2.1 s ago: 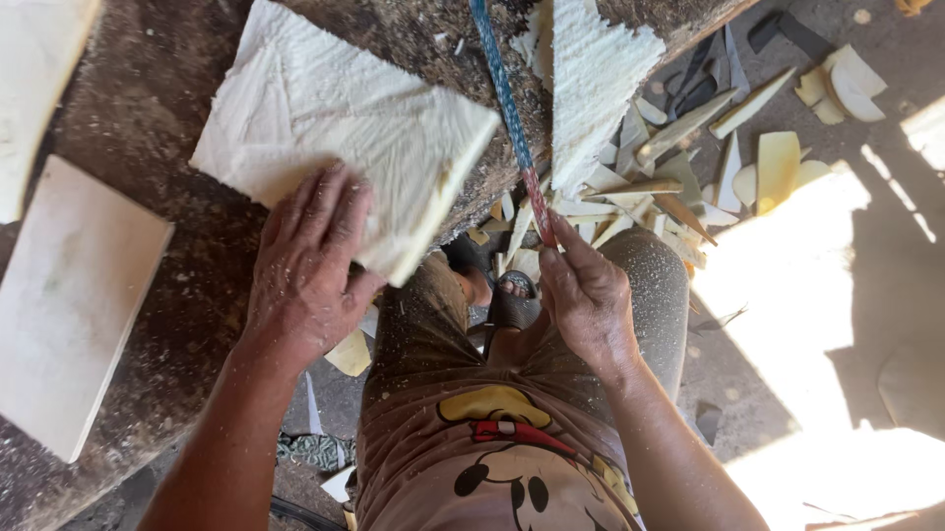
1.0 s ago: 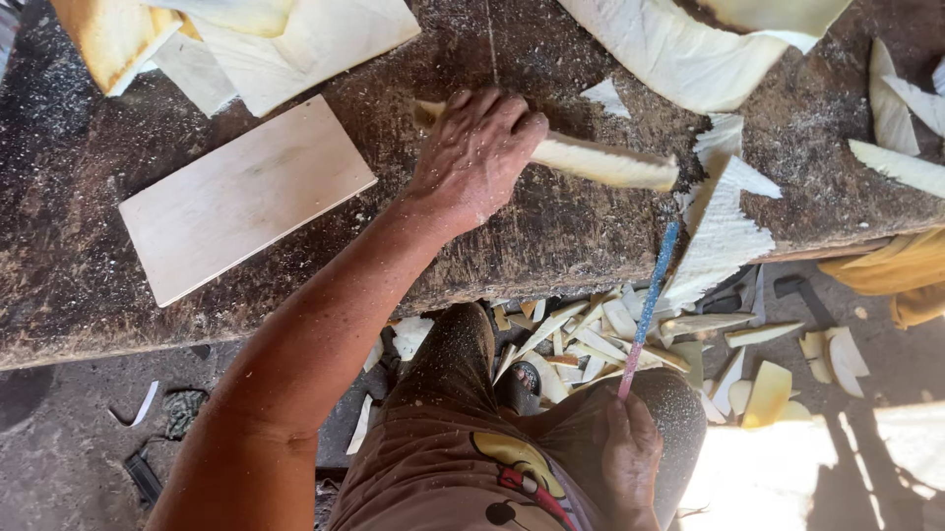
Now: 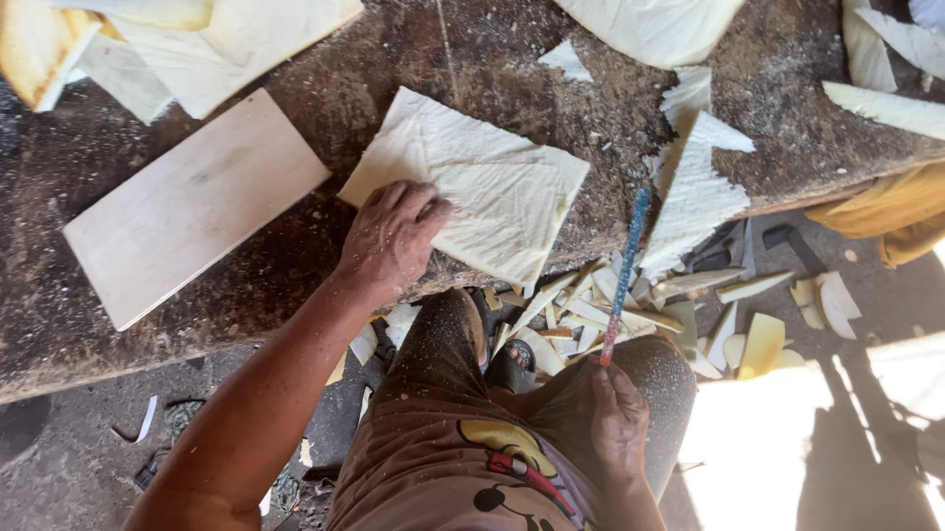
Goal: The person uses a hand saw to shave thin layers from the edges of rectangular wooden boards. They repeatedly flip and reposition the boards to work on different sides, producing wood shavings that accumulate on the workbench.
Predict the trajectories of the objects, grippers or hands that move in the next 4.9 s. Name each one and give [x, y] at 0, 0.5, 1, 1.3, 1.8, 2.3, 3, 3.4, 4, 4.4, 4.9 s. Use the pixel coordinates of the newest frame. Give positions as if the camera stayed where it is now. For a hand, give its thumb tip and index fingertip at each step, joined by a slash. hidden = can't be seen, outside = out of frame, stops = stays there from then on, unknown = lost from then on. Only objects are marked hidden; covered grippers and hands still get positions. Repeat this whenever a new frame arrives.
blue and red hacksaw blade: [625, 277] [615, 283] [603, 278] [596, 275] [560, 250] [520, 173] [520, 214] [510, 187] [515, 216] [514, 225] [508, 269]
rectangular white foam slab with yellow underside: [467, 184] [462, 169] [471, 160] [459, 149] [461, 158] [457, 163] [447, 169] [447, 169] [449, 171] [446, 172] [443, 183]
left hand: [420, 223]/[444, 202] [561, 256]/[524, 169] [490, 284]/[495, 201] [487, 240]/[481, 175] [492, 263]/[488, 192] [494, 233]/[481, 170] [497, 231]/[473, 165] [503, 240]/[475, 165] [508, 246]/[475, 168] [509, 244]/[471, 166] [507, 238]/[465, 163]
right hand: [600, 374]/[591, 360] [591, 381]/[590, 358] [579, 387]/[589, 358] [582, 387]/[590, 358] [571, 379]/[587, 339] [540, 285]/[536, 250] [535, 324]/[529, 282] [529, 294]/[528, 260] [532, 331]/[528, 292] [523, 336]/[521, 295] [518, 368]/[514, 330]

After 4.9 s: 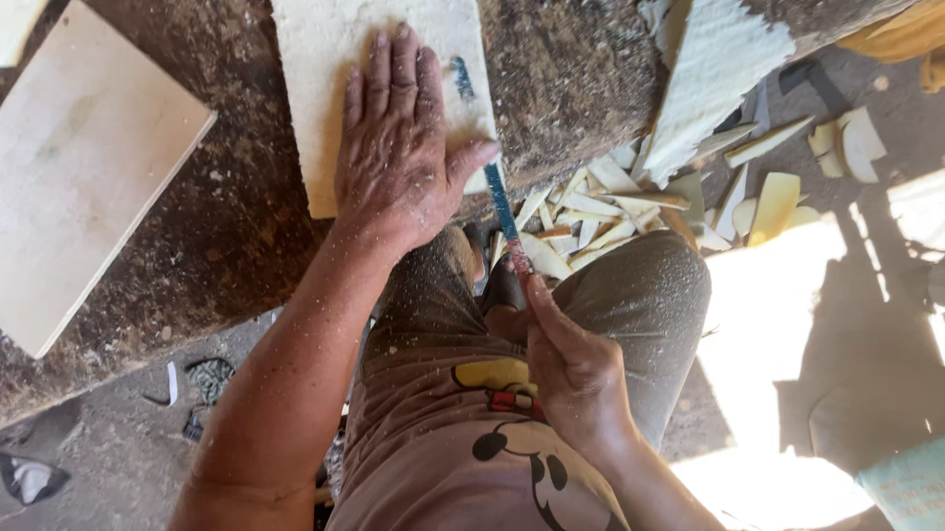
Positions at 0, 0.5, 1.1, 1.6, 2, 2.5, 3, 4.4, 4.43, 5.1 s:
blue and red hacksaw blade: [495, 184] [476, 148] [467, 94] [479, 159] [455, 100] [458, 53] [498, 105] [463, 55] [463, 55] [479, 116]
rectangular white foam slab with yellow underside: [387, 77] [367, 62] [386, 70] [387, 80] [386, 70] [375, 61] [402, 68] [401, 63] [402, 63] [403, 72]
left hand: [487, 140]/[412, 40] [472, 111]/[403, 27] [463, 132]/[401, 34] [461, 133]/[397, 34] [464, 127]/[392, 32] [467, 119]/[391, 31] [479, 136]/[430, 35] [486, 126]/[419, 32] [485, 125]/[417, 31] [476, 109]/[401, 24]
right hand: [526, 306]/[515, 262] [524, 273]/[511, 229] [523, 243]/[508, 192] [524, 281]/[517, 235] [509, 233]/[493, 184] [513, 229]/[502, 170] [541, 239]/[536, 187] [530, 219]/[514, 170] [527, 217]/[512, 168] [529, 259]/[521, 214]

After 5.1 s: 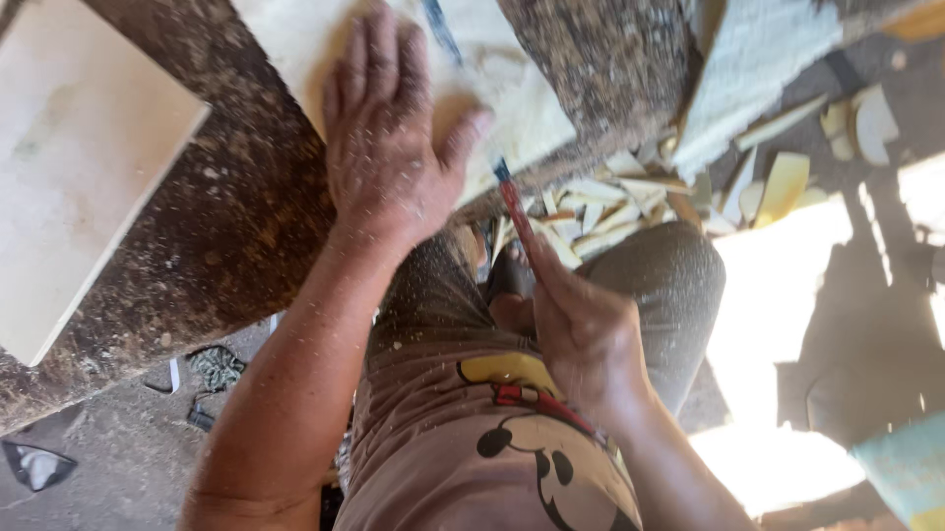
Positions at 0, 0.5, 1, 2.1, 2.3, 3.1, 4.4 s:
blue and red hacksaw blade: [483, 125] [467, 79] [471, 103] [442, 107] [451, 107] [490, 119] [475, 150]
rectangular white foam slab with yellow underside: [402, 77] [403, 87] [397, 84] [385, 85] [387, 69] [401, 57] [397, 49]
left hand: [479, 116]/[400, 26] [470, 146]/[416, 45] [469, 137]/[402, 34] [460, 118]/[361, 26] [456, 108]/[358, 12] [476, 133]/[403, 34] [464, 103]/[384, 27]
right hand: [535, 274]/[527, 228] [528, 232]/[517, 186] [532, 260]/[525, 209] [508, 258]/[497, 205] [500, 254]/[486, 193] [530, 277]/[513, 230] [530, 322]/[522, 273]

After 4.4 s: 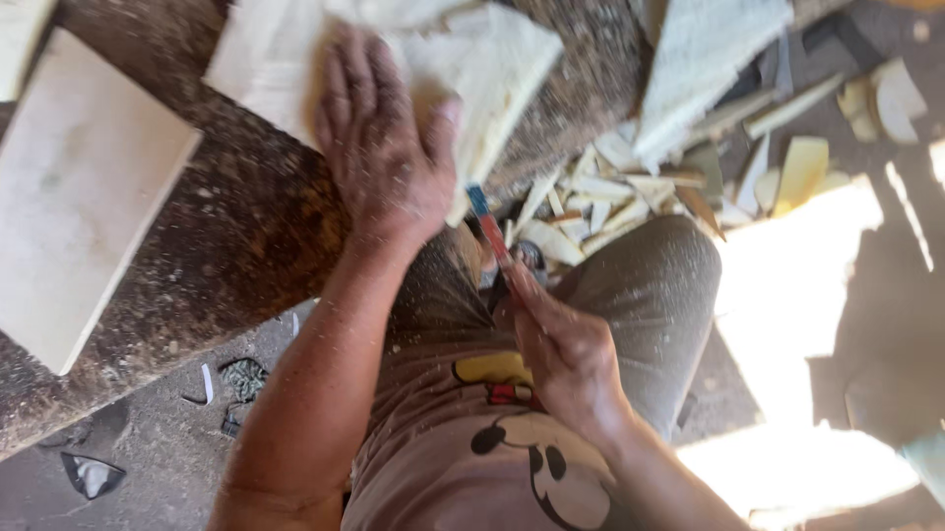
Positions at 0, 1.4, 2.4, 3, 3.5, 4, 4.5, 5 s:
blue and red hacksaw blade: [461, 159] [494, 155] [494, 100] [505, 151] [489, 129] [467, 97] [497, 143] [496, 183]
rectangular white foam slab with yellow underside: [384, 71] [385, 80] [392, 99] [397, 105] [397, 102] [395, 104] [417, 113] [415, 124]
left hand: [450, 116]/[371, 51] [472, 112]/[413, 36] [492, 134]/[461, 25] [488, 113]/[446, 15] [489, 106]/[445, 16] [486, 101]/[429, 10] [474, 109]/[428, 15] [473, 117]/[442, 26]
right hand: [523, 322]/[512, 275] [557, 292]/[548, 253] [561, 244]/[548, 199] [548, 264]/[539, 220] [542, 261]/[533, 219] [527, 235]/[516, 191] [563, 280]/[548, 251] [549, 295]/[539, 254]

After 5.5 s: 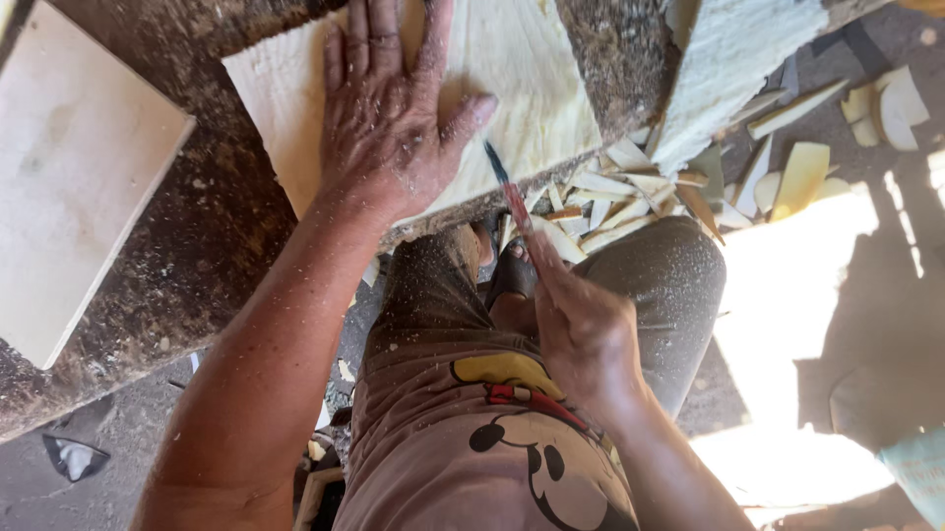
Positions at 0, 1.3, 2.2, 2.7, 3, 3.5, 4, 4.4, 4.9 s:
blue and red hacksaw blade: [492, 155] [465, 134] [471, 111] [542, 99] [558, 68] [571, 91] [694, 61] [682, 90] [641, 113]
rectangular white foam slab with yellow underside: [413, 96] [415, 88] [436, 104] [445, 105] [450, 117] [412, 94] [410, 74] [424, 52] [369, 84]
left hand: [483, 98]/outside [476, 72]/outside [414, 85]/outside [449, 125]/outside [411, 108]/[328, 3] [487, 198]/[415, 69] [412, 166]/[409, 113] [281, 107]/[262, 27] [472, 183]/[385, 53]
right hand: [531, 256]/[521, 210] [513, 253]/[493, 195] [549, 259]/[533, 214] [617, 257]/[603, 216] [624, 242]/[614, 208] [622, 274]/[615, 245] [691, 237]/[699, 194] [687, 268]/[688, 228] [645, 280]/[654, 242]

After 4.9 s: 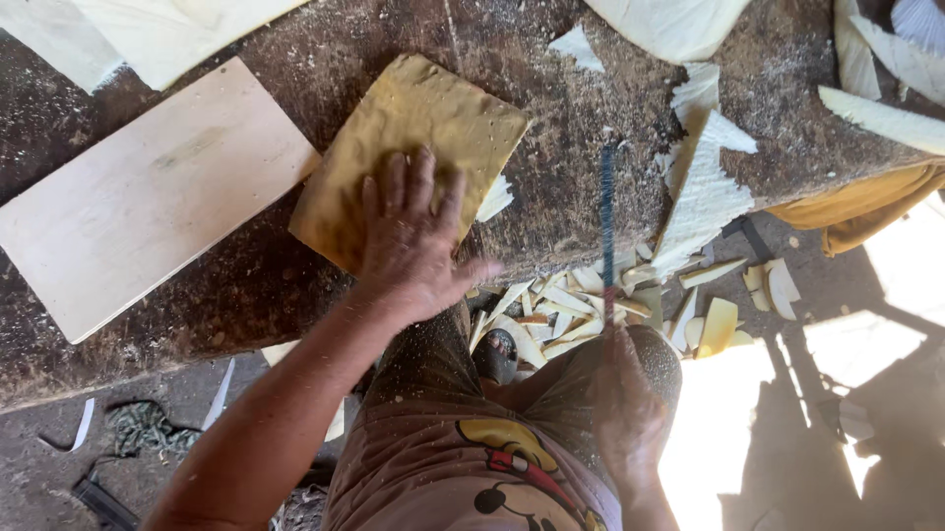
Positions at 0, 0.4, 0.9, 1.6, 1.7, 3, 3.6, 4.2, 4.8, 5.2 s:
blue and red hacksaw blade: [607, 236] [575, 267] [603, 271] [585, 292] [583, 300] [574, 332] [612, 341] [651, 333] [638, 317] [639, 316]
rectangular white foam slab with yellow underside: [409, 170] [409, 153] outside outside stops
large tapered yellow foam piece: hidden hidden outside outside outside outside [487, 146] [472, 146] [463, 199] [442, 208]
left hand: [479, 259]/[438, 153] [394, 198]/[401, 162] outside [241, 25]/outside outside outside [361, 164]/[373, 141] [456, 302]/[460, 216] [370, 276]/[404, 253] [327, 290]/[232, 228]
right hand: [598, 365]/[608, 334] [583, 384]/[591, 359] [605, 387]/[621, 365] [598, 393]/[607, 377] [597, 400]/[605, 384] [596, 414]/[604, 396] [611, 434]/[616, 418] [632, 438]/[632, 422] [631, 422]/[631, 406] [638, 423]/[640, 403]

